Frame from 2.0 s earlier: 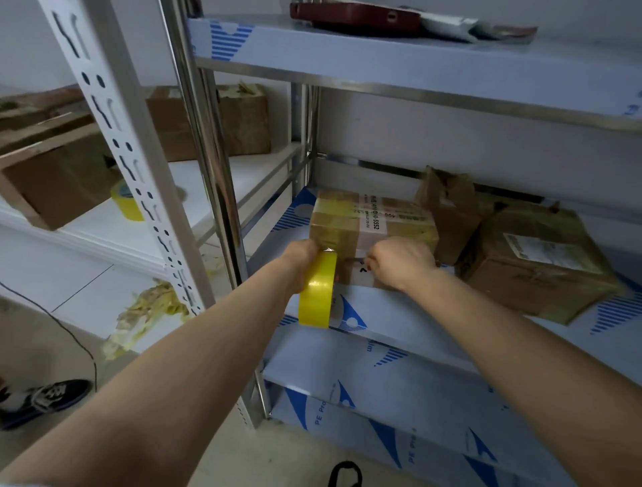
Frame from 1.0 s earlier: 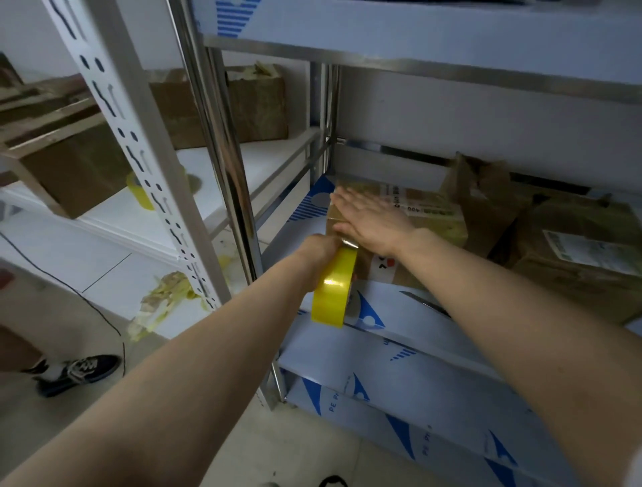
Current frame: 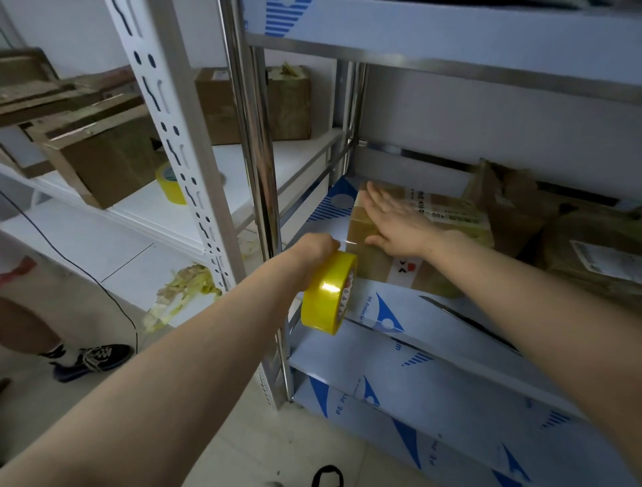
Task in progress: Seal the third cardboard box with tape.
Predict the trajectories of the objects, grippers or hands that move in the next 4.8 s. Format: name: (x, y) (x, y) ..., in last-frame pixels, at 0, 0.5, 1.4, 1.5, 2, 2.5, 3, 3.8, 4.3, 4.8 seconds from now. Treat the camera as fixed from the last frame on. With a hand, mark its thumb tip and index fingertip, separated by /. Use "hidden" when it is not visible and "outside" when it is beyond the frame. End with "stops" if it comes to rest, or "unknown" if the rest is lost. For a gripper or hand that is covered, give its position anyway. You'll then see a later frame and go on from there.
yellow tape roll: (329, 291) (329, 288) (366, 305) (380, 314) (449, 323) (535, 323) (530, 297) (488, 262) (489, 271) (491, 269)
left hand: (336, 242)/(333, 251) (336, 238)/(332, 246) (392, 269)/(382, 256) (402, 274)/(388, 243) (472, 272)/(462, 270) (502, 236)/(483, 247) (492, 176)/(480, 184) (481, 191)/(469, 198) (472, 206)/(459, 206) (499, 188)/(464, 205)
right hand: (364, 237)/(362, 186) (361, 236)/(360, 187) (391, 258)/(386, 257) (403, 260)/(398, 258) (479, 272)/(478, 258) (529, 318)/(531, 308) (540, 289)/(508, 287) (485, 232)/(474, 254) (485, 254)/(475, 268) (489, 253)/(473, 267)

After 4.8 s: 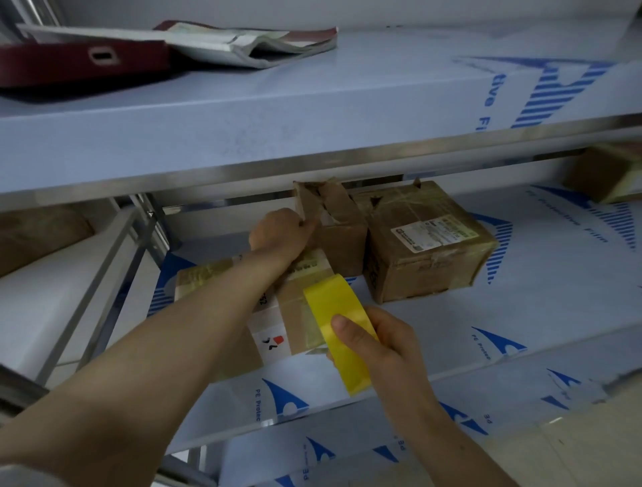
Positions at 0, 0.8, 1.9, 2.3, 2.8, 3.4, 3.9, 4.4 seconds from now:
yellow tape roll: (342, 332) (346, 333) (345, 341) (338, 303) (265, 237) (245, 239) (303, 390) (295, 395)
taped cardboard box with white printed stripe: (263, 311) (263, 311) (259, 324) (254, 342) (226, 325) (219, 322) (226, 323) (226, 323)
left hand: (317, 213)/(297, 240) (348, 251)/(310, 219) (338, 256)/(316, 239) (293, 312)/(305, 273) (268, 303)/(242, 251) (270, 341)/(244, 255) (268, 339)/(241, 256) (300, 235)/(267, 227)
right hand: (330, 325)/(327, 332) (337, 324)/(334, 334) (341, 332)/(336, 339) (322, 268)/(325, 292) (232, 160)/(259, 196) (231, 203)/(244, 218) (280, 350)/(278, 376) (285, 358)/(279, 389)

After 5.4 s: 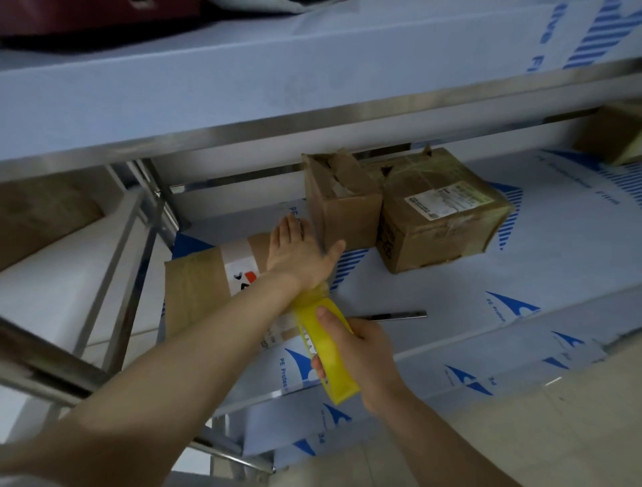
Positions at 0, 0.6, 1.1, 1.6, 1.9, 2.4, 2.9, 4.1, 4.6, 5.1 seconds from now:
yellow tape roll: (327, 349) (328, 349) (363, 332) (319, 239) (299, 222) (365, 328) (361, 344) (351, 336) (348, 337) (317, 272)
taped cardboard box with white printed stripe: (246, 291) (246, 291) (250, 322) (273, 322) (265, 314) (261, 309) (270, 309) (268, 309) (266, 316) (264, 338)
left hand: (343, 242)/(302, 217) (341, 239)/(304, 213) (284, 301)/(275, 248) (279, 236)/(275, 255) (275, 239)/(268, 239) (275, 233)/(271, 221) (316, 197)/(301, 226) (301, 212)/(283, 242) (292, 324)/(291, 232) (272, 293)/(276, 277)
right hand: (315, 311)/(321, 349) (315, 306)/(319, 347) (341, 285)/(340, 313) (292, 176)/(289, 213) (286, 195)/(293, 201) (344, 291)/(351, 319) (346, 316)/(361, 339) (340, 303)/(351, 339) (340, 299)/(344, 332) (290, 231)/(294, 248)

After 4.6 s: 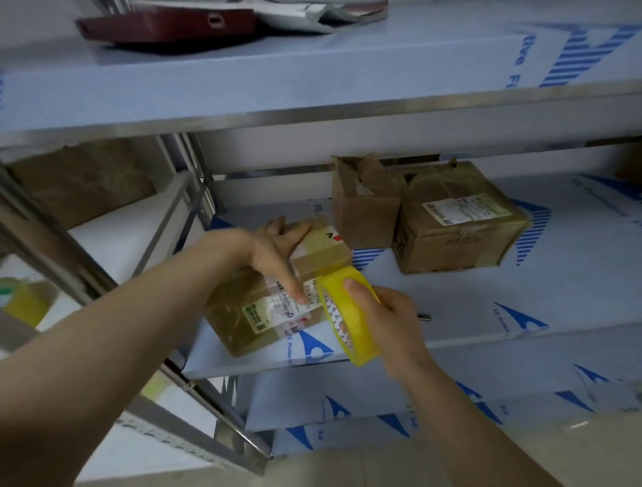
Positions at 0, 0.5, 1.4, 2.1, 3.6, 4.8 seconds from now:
yellow tape roll: (348, 314) (325, 247) (348, 309) (355, 371) (345, 364) (346, 365)
taped cardboard box with white printed stripe: (279, 288) (275, 308) (272, 308) (277, 302) stops
left hand: (300, 298)/(311, 220) (287, 270)/(293, 259) (315, 324)/(296, 238) (312, 325)/(309, 237) (372, 267)/(336, 230) (365, 264)/(332, 227)
right hand: (345, 279)/(345, 311) (307, 210)/(307, 224) (325, 271)/(326, 299) (335, 339)/(341, 356) (336, 321)/(349, 366) (343, 320)/(340, 365)

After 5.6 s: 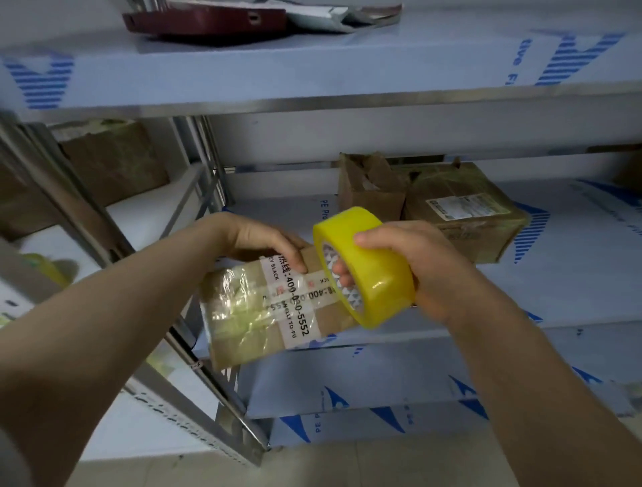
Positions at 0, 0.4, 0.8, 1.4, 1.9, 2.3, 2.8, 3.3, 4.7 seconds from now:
yellow tape roll: (363, 266) (322, 201) (336, 239) (364, 319) (351, 327) (351, 321) (348, 318) (347, 321) (316, 232)
taped cardboard box with white printed stripe: (279, 303) (282, 278) (278, 277) (281, 277) (286, 277) (292, 259) (292, 259) (292, 259) (273, 274)
left hand: (301, 281)/(317, 275) (317, 295)/(300, 213) (316, 284)/(299, 214) (313, 285)/(317, 214) (334, 249)/(317, 226) (333, 200)/(319, 220) (379, 229)/(334, 203) (361, 207)/(315, 190) (287, 228)/(283, 239)
right hand: (350, 239)/(339, 253) (306, 157)/(316, 170) (320, 189)/(335, 225) (350, 280)/(358, 313) (348, 303)/(352, 325) (343, 294)/(348, 321) (339, 289)/(346, 318) (337, 289)/(342, 315) (300, 195)/(299, 227)

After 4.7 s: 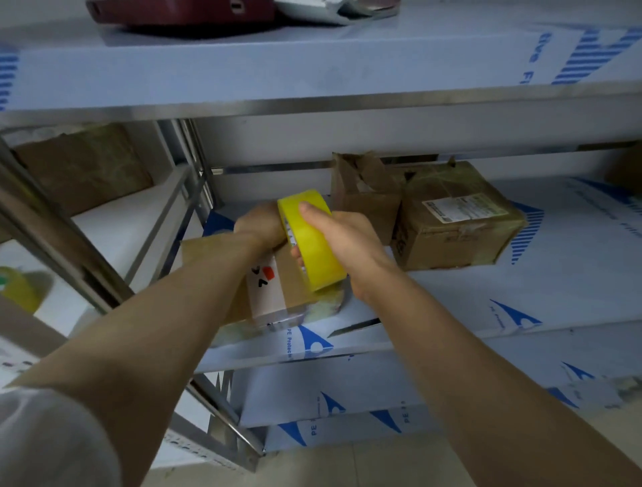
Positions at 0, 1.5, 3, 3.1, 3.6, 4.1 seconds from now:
yellow tape roll: (312, 240) (337, 368) (317, 329) (315, 329) (319, 331) (323, 344)
slim metal knife: (356, 326) (356, 326) (397, 292) (383, 256) (300, 260) (299, 260)
left hand: (279, 233)/(275, 245) (356, 253)/(314, 219) (321, 284)/(319, 297) (319, 282)/(317, 295) (322, 278)/(322, 292) (317, 286)/(313, 290)
right hand: (293, 202)/(293, 235) (327, 322)/(329, 352) (416, 303)/(407, 296) (394, 269)/(389, 266) (293, 272)/(289, 254) (291, 271)/(288, 253)

